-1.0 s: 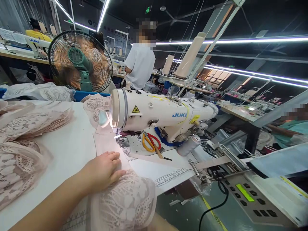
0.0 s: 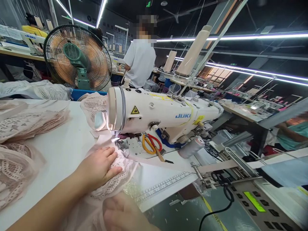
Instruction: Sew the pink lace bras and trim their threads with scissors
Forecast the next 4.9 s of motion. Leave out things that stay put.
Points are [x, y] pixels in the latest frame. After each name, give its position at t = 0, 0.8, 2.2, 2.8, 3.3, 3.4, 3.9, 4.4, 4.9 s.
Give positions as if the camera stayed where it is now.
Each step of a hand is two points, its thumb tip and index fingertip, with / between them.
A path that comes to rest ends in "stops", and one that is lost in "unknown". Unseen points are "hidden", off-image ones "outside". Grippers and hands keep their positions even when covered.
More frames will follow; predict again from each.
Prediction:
pink lace bra: [106, 189] [99, 185] [93, 185] [90, 181] [88, 177] [88, 175] [89, 168] [88, 174] [95, 175]
left hand: [121, 167]/[117, 159] [117, 162]/[112, 148] [105, 165]/[114, 167] [102, 155]/[115, 154] [103, 149]/[114, 148] [102, 147]/[113, 147] [106, 180]/[109, 177] [101, 145]/[103, 144] [98, 154]/[110, 149]
right hand: [103, 221]/[107, 210] [95, 207]/[102, 196] [120, 162]/[123, 164] [121, 157]/[120, 157] [125, 159]/[122, 158] [125, 159]/[121, 159] [126, 157]/[122, 158] [108, 185]/[105, 185] [120, 177]/[113, 174]

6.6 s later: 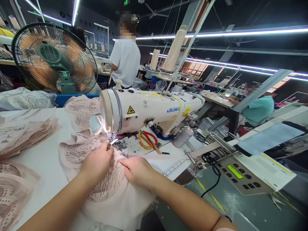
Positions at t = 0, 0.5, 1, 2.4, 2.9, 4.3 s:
pink lace bra: [105, 178] [106, 174] [109, 170] [107, 162] [108, 165] [102, 146]
left hand: [106, 156]/[109, 156] [107, 149]/[106, 154] [111, 183]/[103, 155] [103, 145]/[95, 133] [106, 145]/[104, 141] [116, 183]/[120, 174]
right hand: [127, 168]/[122, 168] [124, 164]/[119, 164] [131, 171]/[126, 170] [128, 169]/[117, 151] [133, 168]/[122, 157] [139, 175]/[132, 174]

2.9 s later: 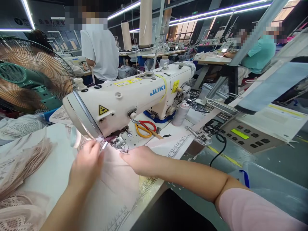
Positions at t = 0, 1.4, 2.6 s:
pink lace bra: [110, 168] [98, 154] [93, 147]
left hand: [102, 150]/[101, 146] [120, 184]/[125, 172] [115, 167]/[114, 152]
right hand: [135, 164]/[122, 156] [143, 168]/[136, 169] [131, 165]/[118, 151]

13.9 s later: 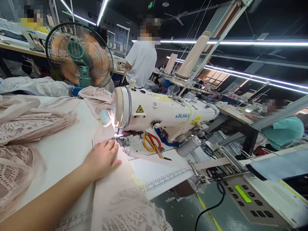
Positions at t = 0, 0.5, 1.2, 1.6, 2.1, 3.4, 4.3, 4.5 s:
pink lace bra: [123, 202] [122, 201] [118, 194] [112, 187] [109, 181] [99, 181] stops
left hand: [120, 159]/[117, 146] [120, 162]/[117, 162] [126, 165]/[123, 167] [124, 162]/[122, 160] [124, 160]/[122, 153] [104, 163]/[106, 174] [113, 164]/[117, 167] [115, 161]/[116, 162]

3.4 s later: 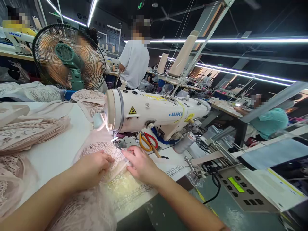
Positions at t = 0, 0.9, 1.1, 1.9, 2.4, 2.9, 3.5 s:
pink lace bra: [96, 186] [96, 186] [97, 184] [89, 177] [88, 171] [92, 170] [98, 177]
left hand: [101, 168]/[104, 178] [110, 168]/[115, 170] [112, 164]/[113, 165] [108, 152]/[113, 153] [101, 144]/[109, 146] [109, 152]/[106, 156] [101, 156]/[108, 153]
right hand: [129, 167]/[123, 153] [120, 160]/[123, 162] [118, 157]/[120, 159] [123, 159]/[117, 156] [123, 159]/[118, 155] [124, 187]/[123, 159] [119, 175]/[115, 179]

